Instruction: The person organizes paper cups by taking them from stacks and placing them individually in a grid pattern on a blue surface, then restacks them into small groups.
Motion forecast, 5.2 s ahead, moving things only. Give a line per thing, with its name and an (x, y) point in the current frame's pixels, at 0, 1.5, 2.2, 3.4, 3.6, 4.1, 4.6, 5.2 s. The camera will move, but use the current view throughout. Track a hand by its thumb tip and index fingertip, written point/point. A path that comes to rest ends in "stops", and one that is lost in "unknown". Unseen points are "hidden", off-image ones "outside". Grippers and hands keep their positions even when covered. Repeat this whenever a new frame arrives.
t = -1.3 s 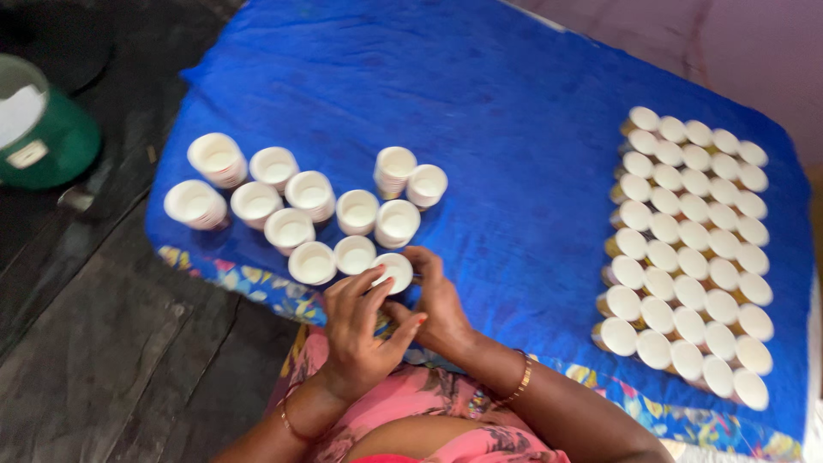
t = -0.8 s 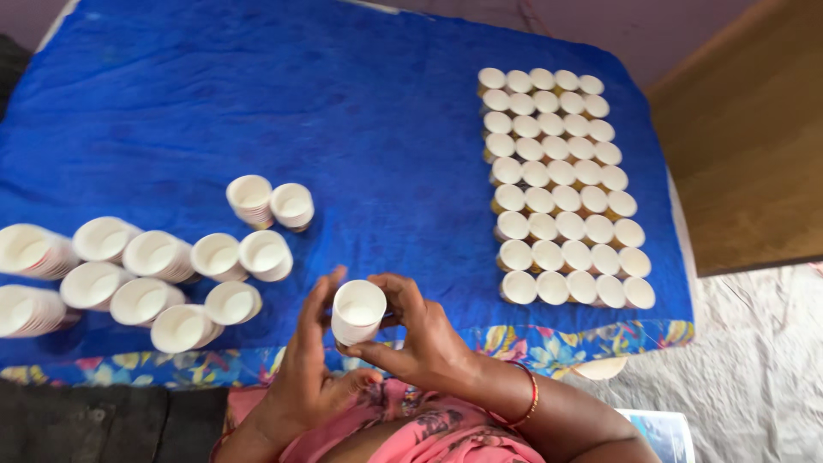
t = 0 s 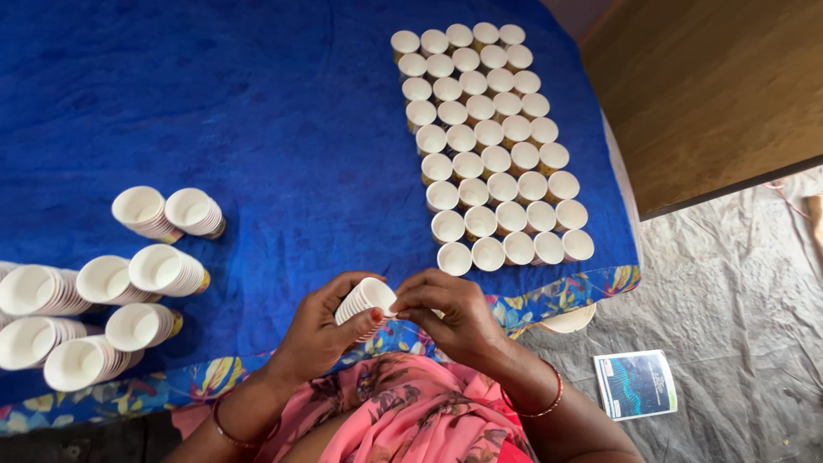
stack of paper cups: (365, 306) (340, 319) (344, 325) (311, 290) (313, 293) (321, 292) (354, 293) (320, 288)
left hand: (377, 314)/(382, 287) (352, 326)/(352, 294) (354, 337)/(356, 302) (333, 296)/(316, 264) (335, 298)/(318, 266) (342, 299)/(326, 268) (379, 307)/(354, 264) (348, 297)/(319, 263)
right hand: (401, 315)/(396, 305) (437, 293)/(434, 282) (440, 290)/(433, 282) (425, 248)/(422, 244) (439, 246)/(428, 246) (446, 245)/(438, 245) (378, 307)/(378, 300) (428, 212)/(423, 205)

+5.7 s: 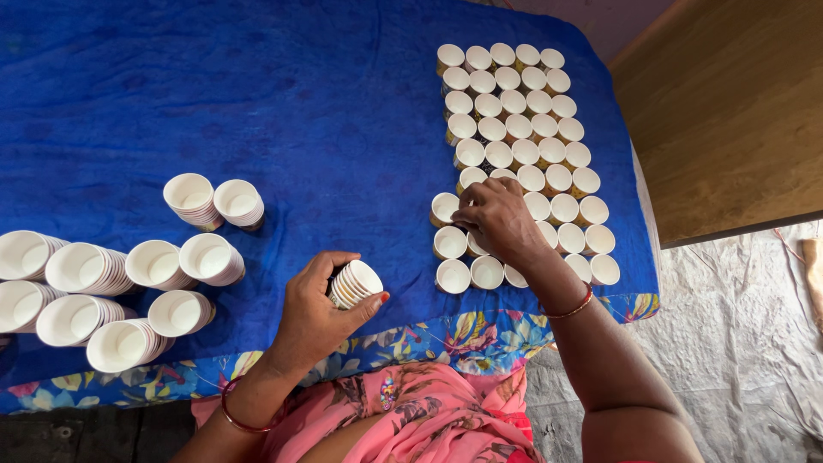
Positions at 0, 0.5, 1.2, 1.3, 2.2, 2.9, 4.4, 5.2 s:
stack of paper cups: (355, 284) (367, 284) (358, 260) (353, 266) (351, 276) (365, 255) (358, 256) (357, 255)
white paper cup: hidden hidden (446, 159) (441, 167) (443, 190) stops
left hand: (382, 296)/(356, 259) (395, 302)/(371, 257) (390, 272)/(364, 234) (387, 278)/(357, 239) (381, 285)/(357, 256) (400, 266)/(365, 232) (360, 255)/(363, 229) (384, 259)/(355, 233)
right hand: (460, 224)/(455, 221) (443, 256)/(440, 244) (458, 176)/(460, 174) (452, 183)/(452, 179) (466, 198)/(461, 190) (449, 169)/(458, 164) (456, 170)/(451, 167) (423, 183)/(420, 178)

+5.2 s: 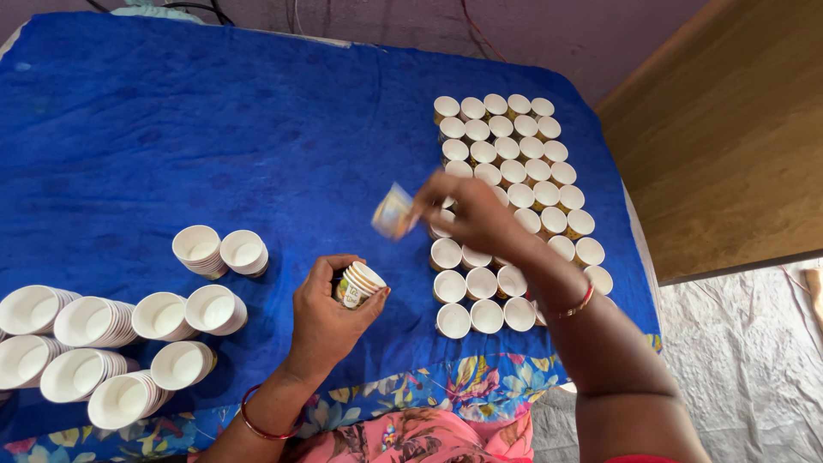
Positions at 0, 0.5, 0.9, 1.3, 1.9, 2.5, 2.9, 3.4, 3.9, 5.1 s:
stack of paper cups: (359, 284) (350, 290) (351, 289) (354, 288) (347, 294) (342, 297) (344, 299) (339, 303) (356, 258) (365, 212)
white paper cup: (393, 212) (427, 158) (426, 163) stops
white paper cup: hidden hidden hidden hidden (418, 119) (423, 143) stops
left hand: (385, 288)/(357, 263) (375, 296)/(349, 272) (377, 295)/(353, 270) (381, 294)/(351, 262) (372, 298)/(342, 269) (369, 305)/(342, 277) (370, 306)/(343, 277) (365, 310)/(340, 280) (381, 266)/(352, 229) (392, 209)/(365, 191)
right hand: (420, 215)/(417, 211) (437, 166)/(439, 163) (439, 171)/(440, 170) (395, 241)/(391, 236) (433, 131)/(435, 124) (434, 154)/(432, 152) (437, 153)/(433, 150) (436, 153)/(436, 150) (396, 194)/(391, 188) (429, 117)/(429, 113)

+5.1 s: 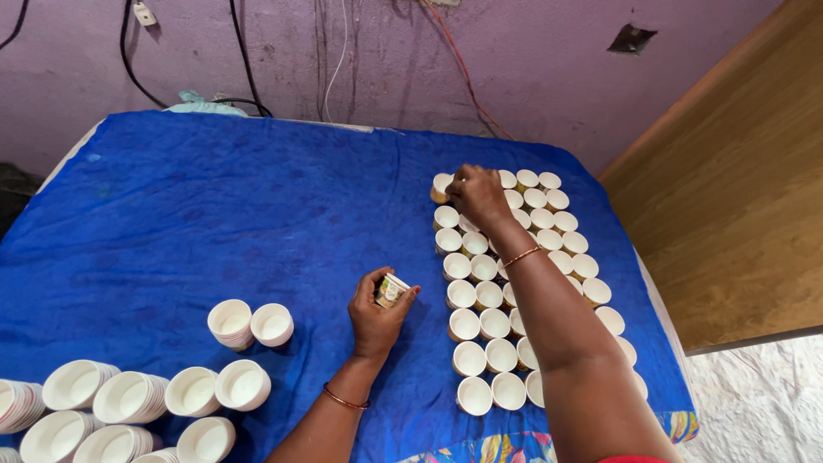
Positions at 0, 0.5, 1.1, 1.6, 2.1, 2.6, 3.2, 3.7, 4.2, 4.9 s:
white paper cup: hidden hidden hidden (402, 277) (433, 163) (433, 179) stops
right hand: (448, 196)/(448, 193) (454, 204)/(449, 202) (411, 262)/(409, 257) (411, 274)/(407, 273) (440, 170)/(444, 165) (442, 182)/(440, 182) (478, 190)/(457, 183) (484, 185)/(465, 182) (456, 180)/(444, 171) (450, 189)/(439, 185)

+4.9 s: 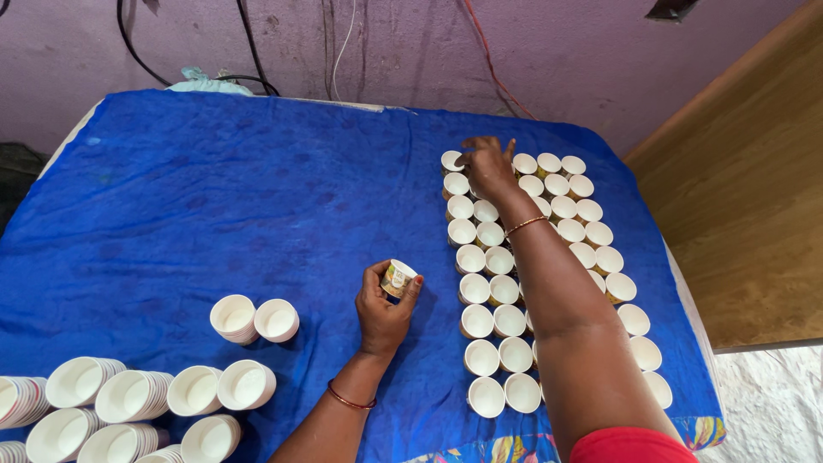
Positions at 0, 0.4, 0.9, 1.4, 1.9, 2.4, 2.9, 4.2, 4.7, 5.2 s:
right hand: (468, 171)/(456, 166) (492, 161)/(478, 152) (496, 176)/(486, 167) (491, 182)/(493, 185) (494, 176)/(496, 179) (507, 165)/(508, 166) (526, 179)/(520, 177) (519, 186)/(522, 183) (519, 178)/(522, 180) (555, 170)/(553, 169)

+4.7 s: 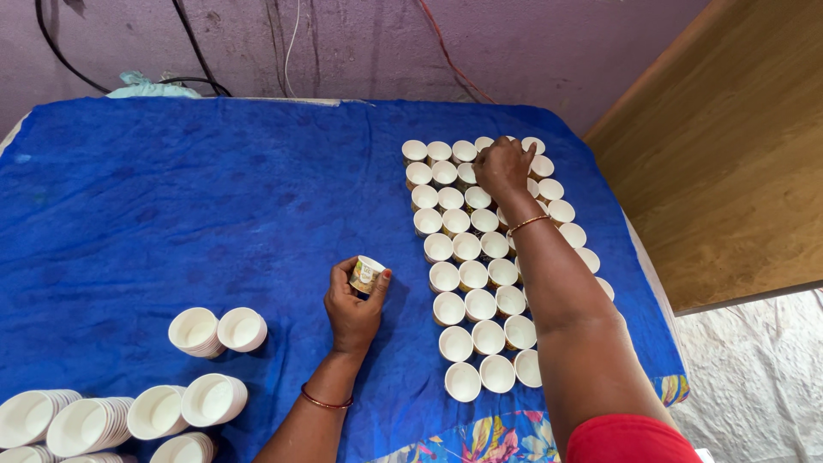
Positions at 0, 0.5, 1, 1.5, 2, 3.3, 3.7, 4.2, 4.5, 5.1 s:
right hand: (479, 164)/(482, 165) (513, 153)/(511, 152) (510, 166)/(513, 167) (520, 148)/(519, 146) (535, 173)/(514, 155) (526, 163)/(508, 122) (519, 165)/(494, 149) (518, 176)/(498, 159) (580, 261)/(579, 241) (534, 370)/(535, 352)

